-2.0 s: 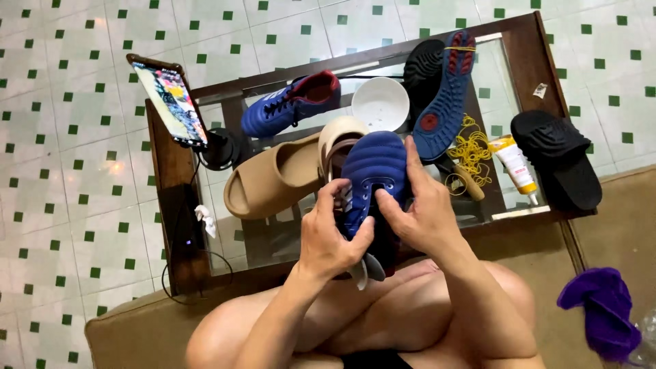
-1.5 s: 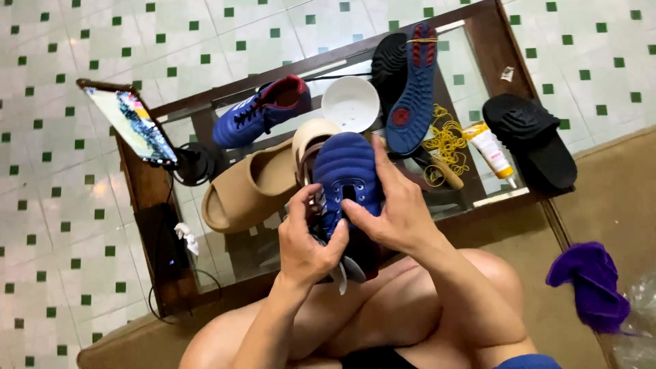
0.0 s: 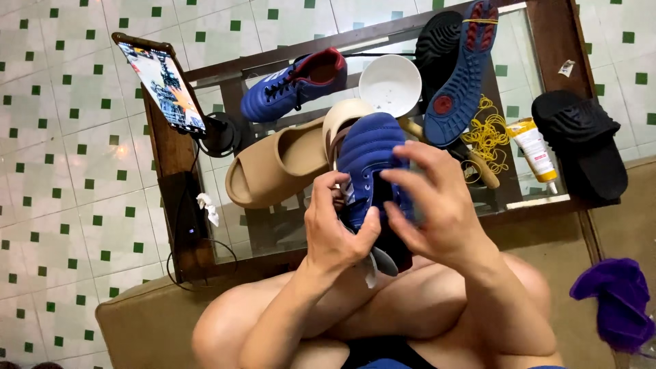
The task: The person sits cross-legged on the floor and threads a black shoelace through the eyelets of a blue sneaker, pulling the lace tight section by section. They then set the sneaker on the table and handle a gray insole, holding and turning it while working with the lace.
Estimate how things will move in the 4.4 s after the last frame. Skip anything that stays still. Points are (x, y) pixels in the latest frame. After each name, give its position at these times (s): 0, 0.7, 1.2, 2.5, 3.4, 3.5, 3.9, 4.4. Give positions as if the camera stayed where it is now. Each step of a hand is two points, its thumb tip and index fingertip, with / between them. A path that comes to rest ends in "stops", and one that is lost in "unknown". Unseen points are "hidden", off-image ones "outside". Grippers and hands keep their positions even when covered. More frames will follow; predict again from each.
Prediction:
black shoelace: hidden (390, 185) (416, 185) hidden hidden (394, 188) (397, 195) (389, 194)
right hand: (385, 198)/(384, 173) (396, 196)/(380, 193) (442, 165)/(435, 178) (382, 191)/(387, 195) (390, 201)/(388, 193) (392, 198)/(393, 197) (400, 189)/(400, 196) (391, 192)/(388, 190)

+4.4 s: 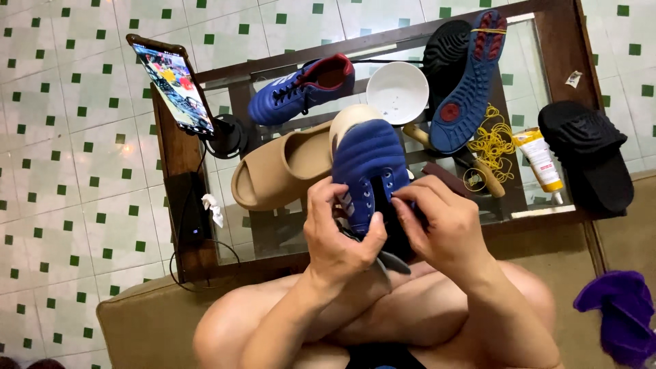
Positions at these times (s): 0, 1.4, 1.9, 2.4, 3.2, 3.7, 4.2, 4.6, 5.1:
blue sneaker with open eyelets: (373, 184) (362, 180) (358, 179) (356, 177) (359, 176) (365, 166) (351, 186) (357, 176) (364, 170)
black shoelace: (394, 200) (413, 215) (438, 237) (416, 186) (415, 186) (383, 213) (390, 210) (386, 218) (380, 231)
gray insole pieces with patterned side: (391, 264) (370, 257) (367, 255) (365, 258) (377, 264) (371, 264) (381, 279) (389, 266) (383, 254)
left hand: (380, 214)/(341, 183) (356, 204)/(327, 177) (353, 202)/(324, 174) (352, 204)/(322, 176) (360, 210)/(370, 194) (365, 226)/(368, 227) (373, 254)/(381, 242) (354, 251)/(367, 251) (347, 269)/(362, 252)
right hand: (396, 198)/(393, 196) (446, 234)/(428, 230) (507, 272)/(517, 278) (454, 184)/(464, 145) (396, 207)/(396, 209) (405, 200)/(410, 203) (393, 223)/(398, 218) (403, 205)/(408, 205) (411, 201)/(416, 201)

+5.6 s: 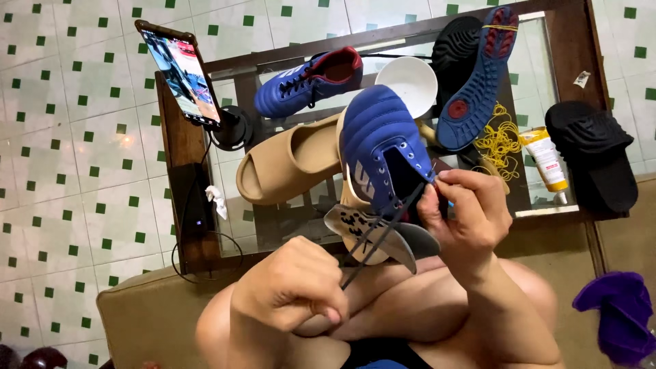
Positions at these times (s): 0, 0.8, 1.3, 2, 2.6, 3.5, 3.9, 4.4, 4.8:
blue sneaker with open eyelets: (385, 154) (411, 138) (368, 188) (345, 202) (363, 219) (344, 209) (345, 211) (330, 209) (334, 204)
black shoelace: (377, 241) (356, 275) (369, 251) (386, 222) hidden hidden hidden (379, 241) (374, 241)
gray insole pieces with patterned side: (381, 236) (388, 230) (386, 282) (374, 255) (376, 286) (358, 282) (365, 280) (344, 265) (337, 280)
left hand: (345, 313)/(334, 320) (289, 296)/(312, 289) (356, 209)/(330, 140) (377, 208)/(320, 153) (388, 245)/(333, 181) (364, 225)/(346, 171) (367, 233)/(337, 173) (348, 219)/(324, 170) (341, 215)/(324, 169)
right hand: (429, 187)/(438, 185) (450, 178)/(459, 172) (417, 207)/(421, 209) (399, 232)/(395, 226) (377, 233)/(387, 222) (380, 225)/(384, 223) (379, 221)/(384, 223) (364, 243)/(383, 235) (384, 261)/(376, 258)

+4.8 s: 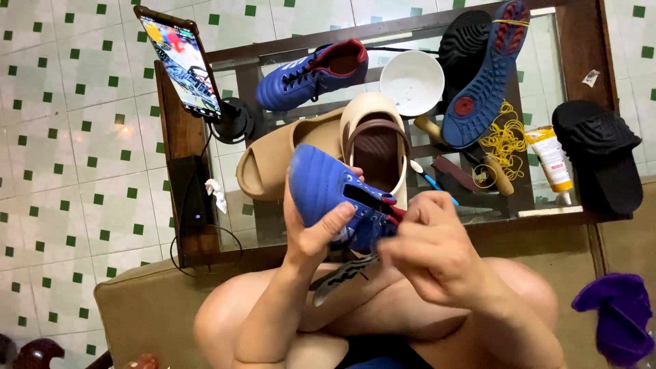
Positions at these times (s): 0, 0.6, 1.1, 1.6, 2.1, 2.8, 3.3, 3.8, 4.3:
blue sneaker with open eyelets: (340, 199) (336, 197) (334, 199) (331, 197) (349, 215) (346, 208) (350, 211) (346, 205) (350, 211)
black shoelace: (381, 238) (384, 256) (396, 283) (408, 269) (373, 279) (373, 279) (369, 280) (366, 275) (428, 219)
gray insole pieces with patterned side: (342, 277) (353, 262) (360, 261) (381, 254) (388, 291) (398, 290) (395, 291) (389, 285) (385, 291)
left hand: (348, 211)/(330, 163) (332, 199)/(330, 159) (330, 201)/(329, 162) (330, 194)/(326, 161) (327, 232)/(351, 164) (317, 224)/(350, 160) (295, 234)/(344, 160) (304, 228)/(347, 155) (309, 228)/(350, 158)
right hand: (391, 259)/(383, 255) (417, 307)/(402, 309) (452, 356)/(435, 362) (480, 313)/(454, 313) (414, 259)/(397, 253) (397, 231)/(398, 229) (383, 241)/(383, 238) (403, 226)/(398, 217) (446, 207)/(452, 212)

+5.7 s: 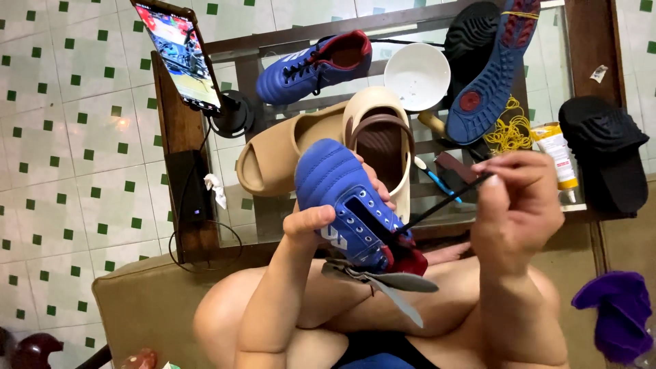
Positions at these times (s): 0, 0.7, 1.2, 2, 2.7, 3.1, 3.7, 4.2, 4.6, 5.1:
black shoelace: (441, 204) (532, 185) (436, 282) (418, 218) (424, 208) (399, 225) (400, 224) (456, 192) (411, 215) (397, 231)
gray insole pieces with patterned side: (390, 285) (360, 294) (378, 281) (394, 275) (397, 273) (391, 276) (387, 277) (379, 289) stops
left hand: (326, 217)/(358, 159) (314, 224)/(351, 163) (310, 227)/(346, 159) (319, 249)/(344, 166) (320, 252)/(343, 164) (331, 249)/(347, 165) (326, 232)/(345, 160) (315, 235)/(348, 167) (322, 234)/(355, 169) (317, 248)/(349, 169)
right hand: (490, 181)/(492, 180) (583, 150)/(583, 155) (423, 231)/(412, 219) (422, 209)/(424, 216) (442, 198)/(436, 193) (410, 211)/(398, 215) (413, 231)/(401, 206) (528, 148)/(524, 143) (457, 199)/(458, 159) (403, 232)/(400, 215)

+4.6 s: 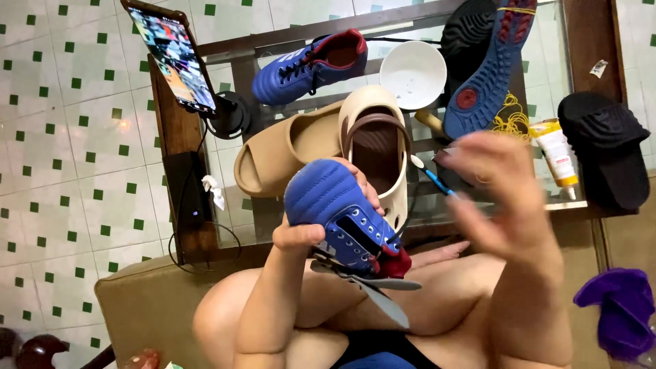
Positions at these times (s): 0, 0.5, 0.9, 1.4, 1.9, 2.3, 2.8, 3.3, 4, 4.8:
blue sneaker with open eyelets: (343, 215) (339, 218) (337, 224) (326, 195) (329, 208) (329, 207) (330, 198) (335, 199) (324, 189) (321, 173)
black shoelace: (407, 215) (393, 232) (427, 173) (422, 169) (421, 174) (417, 182) (402, 219) (395, 245) (423, 290) (424, 226)
gray insole pieces with patterned side: (377, 290) (374, 290) (369, 300) (331, 261) (392, 277) (397, 284) (389, 265) (362, 280) (357, 244) (325, 217)
left hand: (317, 236)/(351, 169) (312, 250)/(344, 170) (321, 255)/(346, 176) (298, 209)/(311, 146) (309, 236)/(315, 163) (310, 238)/(316, 161) (309, 217)/(318, 151) (295, 209)/(320, 149) (283, 182)/(308, 137) (239, 114)/(170, 88)
right hand: (454, 198)/(455, 158) (399, 232)/(396, 215) (437, 181)/(440, 174) (355, 295)/(345, 269) (394, 231)/(384, 224) (392, 238)/(392, 247) (415, 238)/(413, 248) (423, 306)/(408, 303) (460, 329)/(452, 341) (462, 253)/(439, 266)

